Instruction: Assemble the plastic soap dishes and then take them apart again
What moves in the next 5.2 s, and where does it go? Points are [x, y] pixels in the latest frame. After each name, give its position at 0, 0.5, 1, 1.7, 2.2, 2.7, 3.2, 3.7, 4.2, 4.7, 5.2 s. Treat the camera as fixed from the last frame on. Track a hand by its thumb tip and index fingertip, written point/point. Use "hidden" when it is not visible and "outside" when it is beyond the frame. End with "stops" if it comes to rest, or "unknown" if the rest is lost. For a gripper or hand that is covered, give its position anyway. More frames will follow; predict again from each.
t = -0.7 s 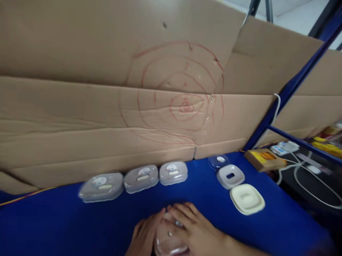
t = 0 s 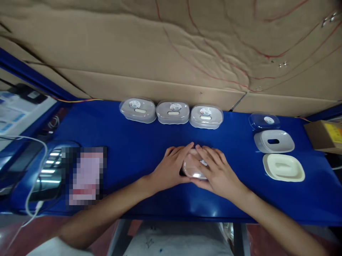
pink slotted soap tray: [196, 165] [195, 165] [195, 166] [196, 166] [199, 169] [202, 171] [200, 172] [201, 169] [242, 132] [240, 125] [240, 125]
clear lid with sticker: [197, 164] [196, 164] [195, 164] [196, 165] [199, 168] [202, 169] [199, 170] [201, 167] [242, 131] [241, 123] [241, 123]
grey slotted soap tray: [274, 142] [274, 142] [274, 142] [274, 142] [274, 142] [274, 142] [274, 142] [274, 142] [274, 142] [274, 138] [255, 150]
left hand: [194, 180]/[194, 144] [193, 176]/[194, 144] [196, 184]/[195, 145] [196, 186]/[195, 144] [195, 186]/[196, 146] [196, 187]/[196, 147] [195, 186]/[198, 152] [195, 182]/[198, 152] [191, 173]/[200, 157] [188, 173]/[202, 161] [190, 174]/[202, 163]
right hand: [192, 177]/[189, 157] [193, 177]/[188, 158] [191, 180]/[188, 157] [194, 180]/[189, 158] [198, 186]/[191, 161] [200, 186]/[195, 157] [197, 186]/[192, 162] [201, 182]/[195, 158] [242, 140]/[243, 128] [264, 131]/[265, 122] [246, 143]/[246, 144]

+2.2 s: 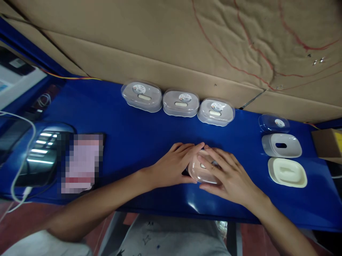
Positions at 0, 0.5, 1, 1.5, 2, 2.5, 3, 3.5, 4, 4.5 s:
pink slotted soap tray: [205, 167] [208, 169] [205, 170] [206, 167] [251, 133] [251, 125] stops
clear lid with sticker: [205, 166] [209, 168] [205, 168] [207, 165] [252, 131] [252, 123] stops
grey slotted soap tray: [282, 145] [282, 145] [282, 145] [282, 145] [282, 145] [284, 142] [262, 152] [215, 151] [214, 153] [209, 159]
cream soap dish base: [287, 173] [287, 173] [287, 173] [287, 173] [287, 173] [287, 173] [287, 173] [287, 173] [265, 158] [247, 153]
left hand: [198, 183]/[205, 143] [199, 185]/[205, 144] [198, 184]/[206, 149] [199, 180]/[206, 149] [195, 170]/[208, 155] [192, 170]/[209, 159] [194, 171]/[209, 161] [195, 166]/[205, 156] [196, 164]/[203, 161] [193, 169]/[203, 148]
right hand: [202, 184]/[198, 158] [206, 185]/[204, 155] [201, 184]/[199, 159] [205, 180]/[202, 156] [252, 141]/[254, 128] [277, 134]/[279, 124] [255, 144]/[254, 145] [263, 153]/[258, 148] [260, 162]/[254, 148] [239, 161]/[241, 142]

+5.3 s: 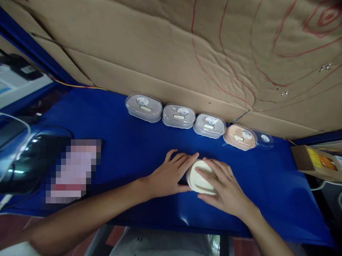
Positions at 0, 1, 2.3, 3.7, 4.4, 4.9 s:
grey slotted soap tray: [199, 178] [203, 173] [208, 169] [204, 165] [205, 169] [204, 169]
cream soap dish base: [204, 177] [225, 157] [204, 176] [204, 166] [205, 170] [205, 169]
clear lid with sticker: [263, 140] [263, 140] [263, 140] [263, 140] [264, 150] [264, 155]
left hand: [193, 188]/[199, 156] [190, 185]/[195, 162] [190, 177]/[198, 158] [189, 175]/[198, 164] [188, 178]/[198, 168] [190, 181]/[196, 154]
right hand: [200, 194]/[196, 171] [222, 166]/[223, 150] [208, 186]/[208, 159] [219, 172]/[216, 156] [253, 153]/[265, 144] [250, 162]/[269, 143]

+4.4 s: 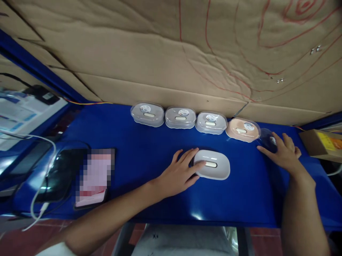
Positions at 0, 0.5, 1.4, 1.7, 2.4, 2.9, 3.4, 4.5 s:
grey slotted soap tray: [212, 164] [211, 165] [210, 163] [209, 163] [206, 162] [208, 162] [212, 163] [261, 156]
clear lid with sticker: [269, 140] [268, 143] [210, 161] [209, 160] [206, 159] [207, 160] [213, 162] [268, 156]
left hand: [196, 175]/[205, 164] [199, 177]/[200, 151] [201, 174]/[199, 149] [200, 175]/[205, 153] [198, 174]/[202, 151] [200, 174]/[202, 150] [200, 175]/[203, 153] [170, 135]/[169, 124]
right hand: [259, 144]/[271, 134] [254, 152]/[271, 131] [212, 178]/[210, 154] [211, 179]/[210, 155] [207, 177]/[208, 153] [206, 175]/[206, 153] [212, 178]/[213, 150] [263, 161]/[262, 147]

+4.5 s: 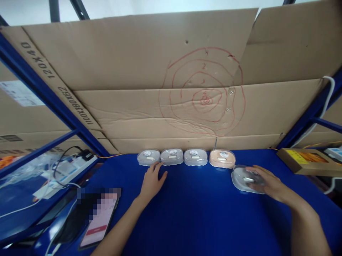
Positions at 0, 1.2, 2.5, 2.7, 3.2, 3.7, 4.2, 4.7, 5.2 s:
grey slotted soap tray: [248, 180] [196, 205] [195, 196] [195, 197] [192, 194] [192, 192] [191, 193] [191, 192] [203, 193]
clear lid with sticker: [248, 178] [195, 202] [195, 194] [195, 194] [192, 192] [192, 191] [191, 192] [191, 190] [203, 192]
left hand: [164, 171]/[163, 162] [189, 223]/[191, 186] [188, 211]/[189, 182] [188, 211]/[188, 182] [186, 209]/[188, 182] [188, 212]/[186, 178] [188, 214]/[186, 177] [188, 210]/[187, 177] [184, 201]/[184, 175]
right hand: [249, 184]/[246, 171] [200, 220]/[190, 197] [202, 213]/[196, 189] [203, 214]/[196, 189] [203, 208]/[195, 186] [204, 207]/[194, 186] [202, 208]/[193, 186] [202, 207]/[191, 187] [214, 205]/[206, 188]

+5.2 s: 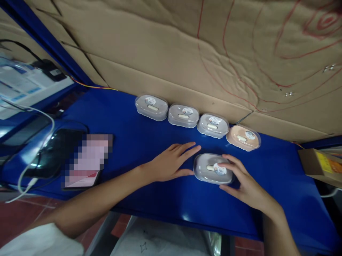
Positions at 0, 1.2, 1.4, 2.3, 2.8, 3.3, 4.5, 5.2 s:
grey slotted soap tray: [213, 169] [207, 180] [206, 181] [205, 170] [203, 170] stops
clear lid with sticker: [214, 168] [206, 176] [204, 176] [205, 167] [203, 168] stops
left hand: [193, 174]/[201, 147] [194, 196]/[206, 160] [192, 198]/[209, 167] [191, 182]/[203, 163] [194, 187]/[203, 160] [192, 184]/[205, 162] [193, 189]/[205, 160] [191, 183]/[205, 163]
right hand: [223, 184]/[219, 166] [215, 180]/[213, 166] [209, 192]/[210, 167] [211, 185]/[212, 164] [208, 186]/[212, 164] [206, 189]/[211, 167] [207, 188]/[209, 161] [207, 188]/[211, 163]

